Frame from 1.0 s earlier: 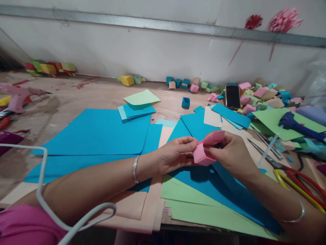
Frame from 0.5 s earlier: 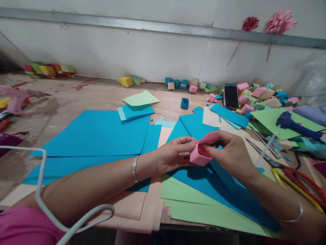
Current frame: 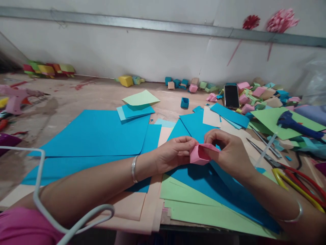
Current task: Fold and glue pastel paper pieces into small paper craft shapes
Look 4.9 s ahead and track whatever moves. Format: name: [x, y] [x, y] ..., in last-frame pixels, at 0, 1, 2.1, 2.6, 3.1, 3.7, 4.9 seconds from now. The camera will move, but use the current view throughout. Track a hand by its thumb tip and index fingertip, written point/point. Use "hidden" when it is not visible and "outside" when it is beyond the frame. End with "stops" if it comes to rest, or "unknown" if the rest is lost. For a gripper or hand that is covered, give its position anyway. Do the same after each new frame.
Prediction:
pink folded paper box: [200, 154] [196, 161] [194, 166] [196, 167] [192, 155] [197, 161] [195, 162]
left hand: [200, 143]/[197, 146] [185, 157]/[193, 158] [192, 157]/[196, 155] [194, 158]/[201, 153] [192, 134]/[203, 153] [199, 141]/[206, 169] [195, 144]/[204, 170]
right hand: [202, 147]/[210, 149] [200, 157]/[201, 159] [197, 164]/[200, 169] [200, 160]/[202, 166] [202, 149]/[199, 155] [201, 151]/[205, 161] [198, 154]/[197, 161]

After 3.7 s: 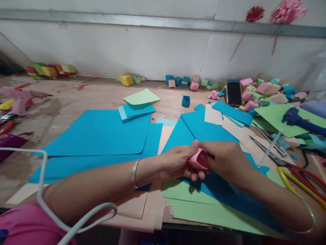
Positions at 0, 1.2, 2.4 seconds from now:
pink folded paper box: [199, 160] [196, 161] [194, 146]
left hand: [200, 140]/[208, 168] [196, 142]/[206, 168] [191, 133]/[205, 144]
right hand: [202, 150]/[207, 160] [199, 152]/[198, 160] [202, 141]/[198, 140]

